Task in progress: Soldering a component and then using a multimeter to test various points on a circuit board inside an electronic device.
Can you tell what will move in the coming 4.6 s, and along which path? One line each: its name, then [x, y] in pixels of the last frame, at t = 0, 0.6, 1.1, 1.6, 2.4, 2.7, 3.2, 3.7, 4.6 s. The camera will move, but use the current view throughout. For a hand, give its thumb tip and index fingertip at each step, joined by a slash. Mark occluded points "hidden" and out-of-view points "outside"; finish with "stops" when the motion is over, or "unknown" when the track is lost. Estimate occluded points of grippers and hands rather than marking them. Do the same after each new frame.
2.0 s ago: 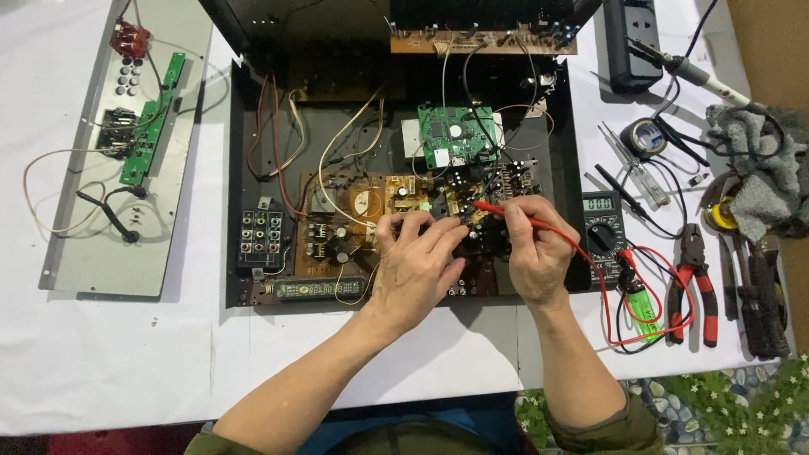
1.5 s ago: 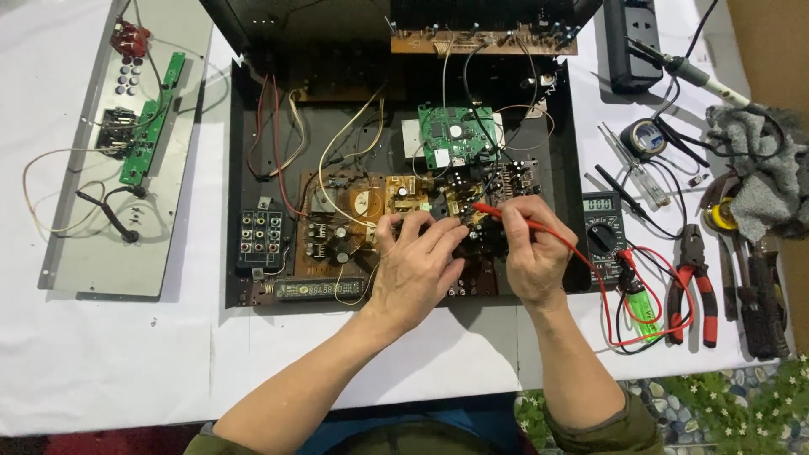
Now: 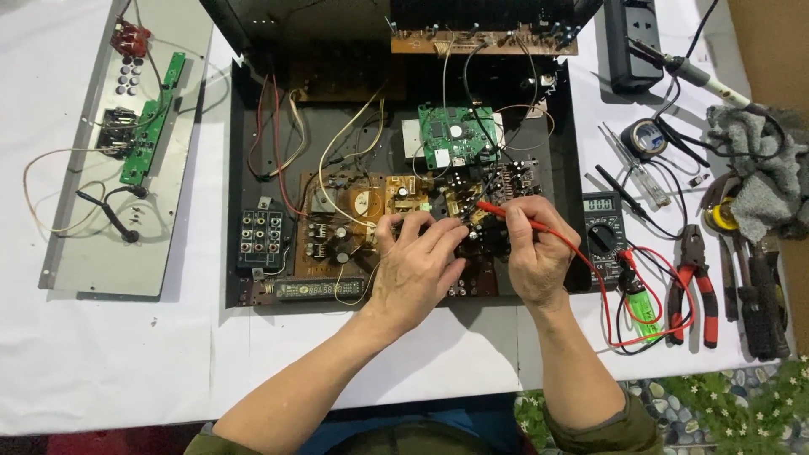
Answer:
right hand: [514, 202]/[500, 211] [514, 203]/[500, 212] [517, 200]/[503, 212] [510, 200]/[497, 213] [525, 198]/[508, 207] stops

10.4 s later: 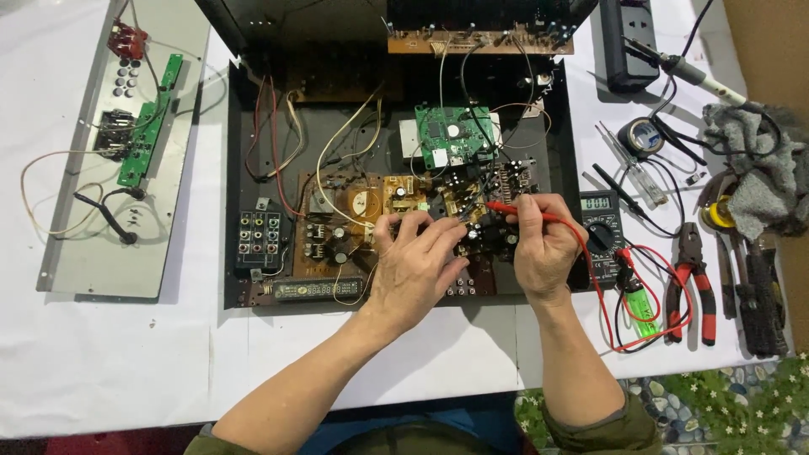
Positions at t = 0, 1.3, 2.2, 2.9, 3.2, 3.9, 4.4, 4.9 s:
red multimeter probe: [513, 210] [516, 209] [515, 211] [515, 214] [515, 214] [518, 209] [519, 208] [532, 211]
right hand: [525, 195]/[510, 209] [525, 194]/[510, 208] [526, 194]/[511, 209] [527, 195]/[512, 210] [528, 196]/[510, 211] [530, 192]/[514, 207] [532, 192]/[516, 206] [545, 193]/[530, 207]

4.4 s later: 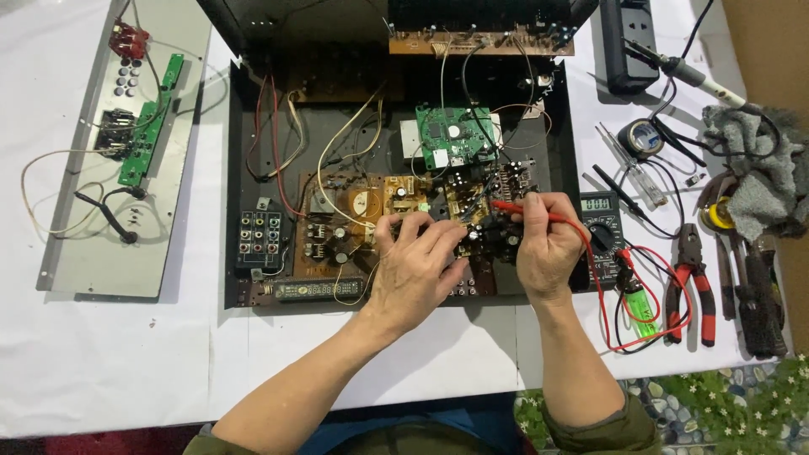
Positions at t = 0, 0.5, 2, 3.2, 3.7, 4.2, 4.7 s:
red multimeter probe: [520, 209] [532, 212] [518, 235] stops
right hand: [532, 192]/[516, 207] [546, 194]/[530, 208] [511, 228]/[510, 224] stops

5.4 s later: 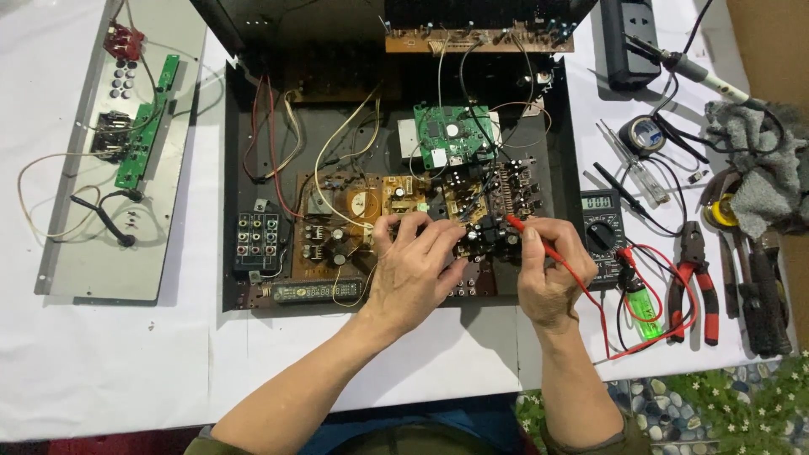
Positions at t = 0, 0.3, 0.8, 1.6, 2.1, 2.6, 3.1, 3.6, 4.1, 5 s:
red multimeter probe: [531, 235] [529, 235] [528, 235] [521, 229] [520, 228] [517, 225] stops
right hand: [533, 224]/[524, 231] [530, 224]/[521, 233] [529, 223]/[523, 228] [516, 221]/[513, 220] [514, 222]/[511, 220] [517, 220]/[509, 215] stops

